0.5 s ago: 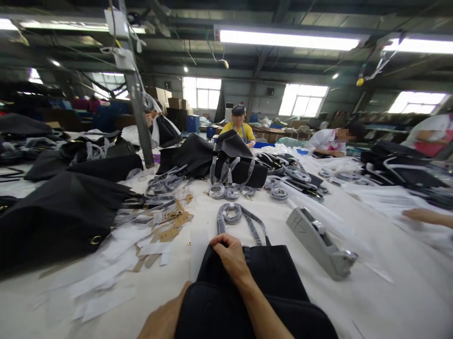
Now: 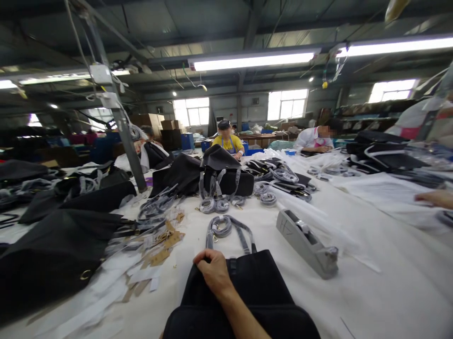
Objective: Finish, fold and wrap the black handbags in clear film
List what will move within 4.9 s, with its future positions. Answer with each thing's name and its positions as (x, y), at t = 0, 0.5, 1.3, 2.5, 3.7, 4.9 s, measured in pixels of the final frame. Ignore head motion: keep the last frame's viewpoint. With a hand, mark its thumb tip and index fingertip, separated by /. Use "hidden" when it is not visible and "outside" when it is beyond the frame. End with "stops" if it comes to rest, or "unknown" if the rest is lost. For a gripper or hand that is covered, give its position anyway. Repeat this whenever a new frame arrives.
black handbag with wrapped handles: (241, 301) (235, 323) (235, 328) (234, 331) (247, 334) outside
white foam strip: hidden hidden (184, 285) (178, 295) (171, 329) outside

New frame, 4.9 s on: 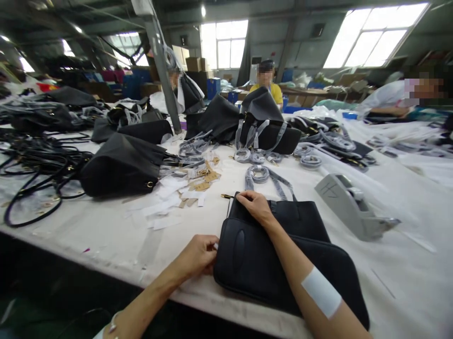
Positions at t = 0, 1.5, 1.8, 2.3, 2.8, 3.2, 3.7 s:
black handbag with wrapped handles: (283, 254) (270, 259) (275, 259) (265, 256) (262, 250) (260, 252) (269, 271)
left hand: (218, 254)/(222, 256) (218, 234)/(221, 220) (245, 248)/(240, 222) (237, 237)/(233, 217) (231, 218)/(225, 205) (228, 218)/(215, 215) (232, 232)/(224, 235)
right hand: (239, 196)/(237, 198) (303, 240)/(307, 252) (301, 239)/(301, 240) (275, 240)/(272, 223) (282, 238)/(279, 228) (282, 239)/(276, 233) (357, 315)/(350, 309)

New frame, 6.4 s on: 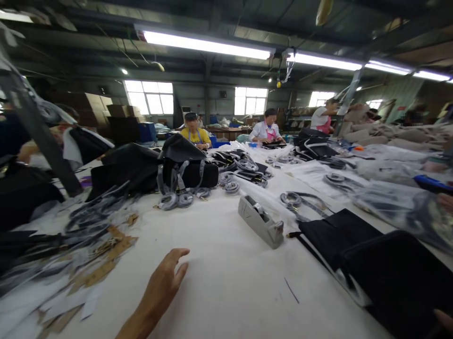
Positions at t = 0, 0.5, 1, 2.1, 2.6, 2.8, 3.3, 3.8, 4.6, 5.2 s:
coiled film-wrapped strap: (168, 202) (168, 202) (168, 202) (164, 194) (140, 247) stops
black handbag with gold logo: (181, 152) (181, 152) (181, 152) (181, 152) (181, 152) (180, 154) (195, 162) (237, 215) (236, 325) (178, 297)
left hand: (186, 262)/(191, 254) (166, 316)/(176, 295) (182, 307)/(184, 291) (200, 298)/(200, 286) (200, 282)/(200, 283) unknown

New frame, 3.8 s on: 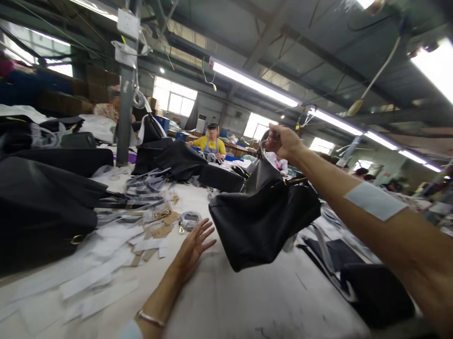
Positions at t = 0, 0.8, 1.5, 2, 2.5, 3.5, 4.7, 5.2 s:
black handbag with gold logo: (262, 218) (276, 282) (233, 257) (217, 272) (188, 308) (225, 250) (252, 286) (232, 272)
left hand: (201, 224)/(207, 219) (241, 318)/(246, 273) (244, 318)/(250, 321) outside/(220, 333) outside (189, 243)/(182, 227) (213, 249)/(215, 242) unknown
right hand: (265, 124)/(271, 131) (274, 137)/(285, 151) (290, 151)/(296, 165) (286, 227)/(304, 238) (289, 273)/(277, 258) (273, 267)/(270, 249) (298, 311)/(308, 297) (281, 290)/(287, 284)

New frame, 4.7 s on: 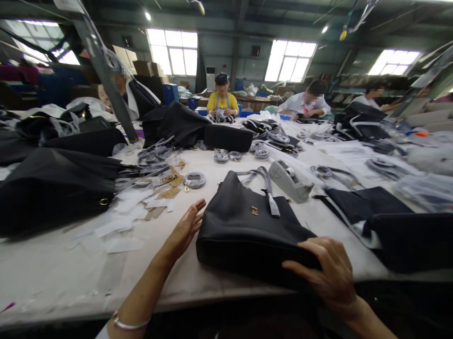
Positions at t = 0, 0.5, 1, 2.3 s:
black handbag with gold logo: (251, 231) (232, 220) (241, 224) (235, 227)
right hand: (287, 256)/(299, 246) (269, 239)/(276, 234) (206, 242)/(205, 221) (238, 223)/(251, 216)

